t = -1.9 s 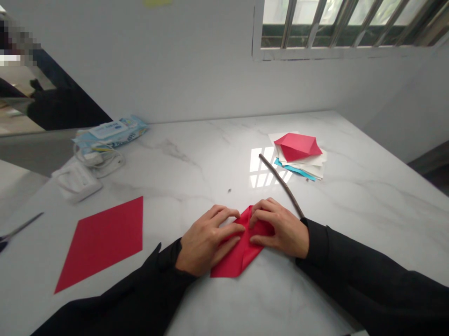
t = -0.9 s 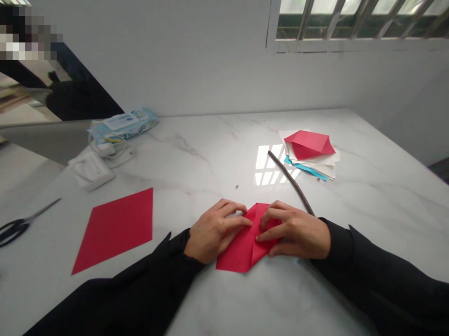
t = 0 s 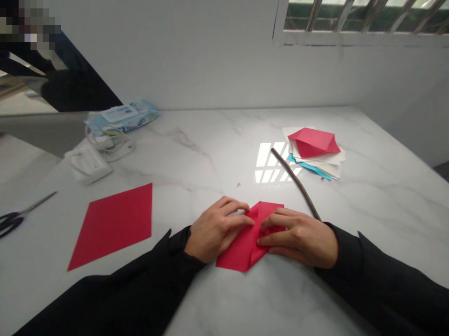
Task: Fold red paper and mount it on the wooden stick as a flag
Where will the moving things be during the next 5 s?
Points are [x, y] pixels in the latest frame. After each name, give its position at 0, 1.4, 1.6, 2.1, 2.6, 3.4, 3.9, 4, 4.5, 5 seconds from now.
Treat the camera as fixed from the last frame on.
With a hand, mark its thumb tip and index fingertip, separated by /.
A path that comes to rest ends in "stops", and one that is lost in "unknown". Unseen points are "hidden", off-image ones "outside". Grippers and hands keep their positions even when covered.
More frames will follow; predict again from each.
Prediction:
folded red paper: [250, 235] [254, 236] [255, 235] [258, 230] [258, 224] [260, 223] [261, 223] [258, 224] [264, 219] [260, 223]
left hand: [244, 223]/[256, 226] [253, 237]/[259, 235] [252, 238]/[257, 234] [262, 253]/[259, 226] [258, 242]/[260, 221] [259, 243]/[263, 227] [258, 242]/[262, 226] [258, 242]/[264, 226] [259, 232]/[261, 226] [253, 230]/[261, 227]
right hand: [268, 251]/[257, 247] [266, 251]/[257, 243] [266, 251]/[257, 243] [264, 248]/[256, 241] [265, 222]/[255, 214] [264, 208]/[256, 203] [263, 206]/[255, 194] [258, 214]/[248, 201] [267, 205]/[263, 201] [263, 247]/[259, 250]

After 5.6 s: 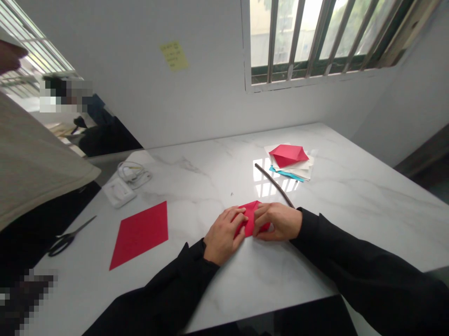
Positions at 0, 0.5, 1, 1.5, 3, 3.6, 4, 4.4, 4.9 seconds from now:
left hand: [245, 228]/[249, 222] [239, 233]/[249, 223] [233, 233]/[249, 222] [230, 221]/[241, 224] [231, 232]/[232, 236] [232, 242]/[234, 241] [232, 238]/[235, 241] stops
right hand: [259, 237]/[255, 238] [262, 234]/[268, 235] [258, 216]/[251, 216] [256, 227]/[251, 228] [260, 237]/[261, 232] [261, 231]/[263, 234] stops

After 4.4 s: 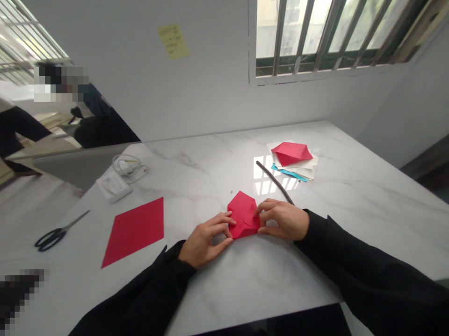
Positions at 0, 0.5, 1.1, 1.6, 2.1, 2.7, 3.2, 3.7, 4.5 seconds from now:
left hand: [231, 239]/[230, 242] [233, 238]/[230, 242] [235, 237]/[231, 242] [235, 233]/[232, 239] [236, 232]/[243, 230] [237, 234]/[244, 228] [232, 237]/[234, 232] [235, 235]/[244, 231] [235, 237]/[232, 236]
right hand: [259, 232]/[264, 233] [261, 234]/[264, 233] [257, 228]/[260, 231] [257, 226]/[260, 228] [256, 225]/[247, 224] [255, 232]/[249, 226] [257, 233]/[250, 226] [260, 235]/[250, 225] [256, 234]/[254, 226]

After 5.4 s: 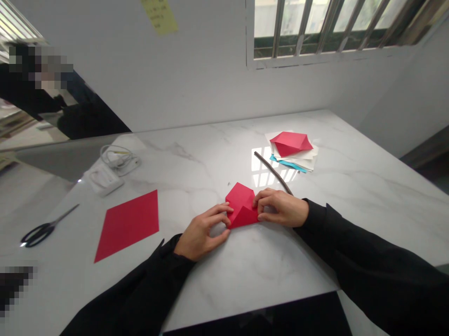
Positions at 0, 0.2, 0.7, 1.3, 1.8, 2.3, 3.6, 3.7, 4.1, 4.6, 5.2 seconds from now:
left hand: [228, 229]/[230, 230] [229, 228]/[230, 231] [230, 225]/[229, 230] [230, 227]/[228, 233] [230, 227]/[227, 234] [230, 227]/[227, 232] [235, 229]/[246, 224] [236, 229]/[246, 224] [236, 228]/[246, 226] [236, 228]/[246, 225] [241, 225]/[245, 224]
right hand: [258, 219]/[262, 220] [259, 219]/[263, 220] [260, 219]/[249, 209] [262, 225]/[263, 224] [262, 224]/[265, 224] [262, 223]/[260, 219] [260, 222]/[248, 221] [260, 222]/[248, 222] [260, 223]/[247, 219] [259, 225]/[245, 216] [246, 227]/[247, 218]

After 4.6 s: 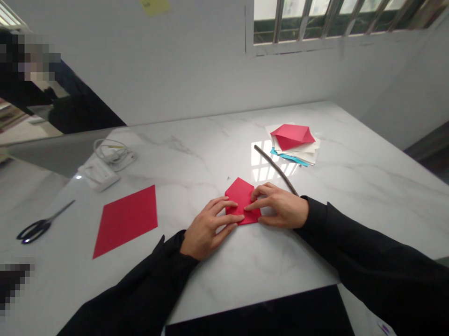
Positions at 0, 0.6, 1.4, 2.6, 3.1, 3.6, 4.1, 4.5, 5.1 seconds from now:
left hand: [235, 223]/[245, 221] [240, 220]/[244, 220] [230, 222]/[243, 221] [233, 199]/[239, 201] [236, 205]/[244, 205] [226, 212]/[240, 204] [225, 215]/[240, 208] [223, 224]/[236, 216] [226, 218]/[227, 220]
right hand: [258, 220]/[244, 211] [245, 222]/[246, 213] [256, 220]/[246, 213] [243, 212]/[234, 212] [257, 201]/[249, 204] [260, 207]/[257, 210] [261, 215]/[256, 214] [260, 215]/[258, 215] [257, 218]/[256, 216]

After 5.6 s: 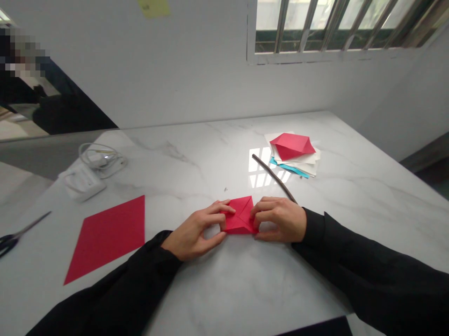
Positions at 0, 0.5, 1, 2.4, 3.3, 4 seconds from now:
left hand: [227, 233]/[230, 234] [225, 233]/[228, 235] [223, 229]/[225, 234] [229, 236]/[225, 238] [232, 234]/[238, 220] [233, 239]/[239, 228]
right hand: [255, 235]/[257, 231] [258, 230]/[257, 231] [253, 233]/[257, 230] [256, 232]/[259, 231] [252, 230]/[242, 215] [254, 233]/[241, 220]

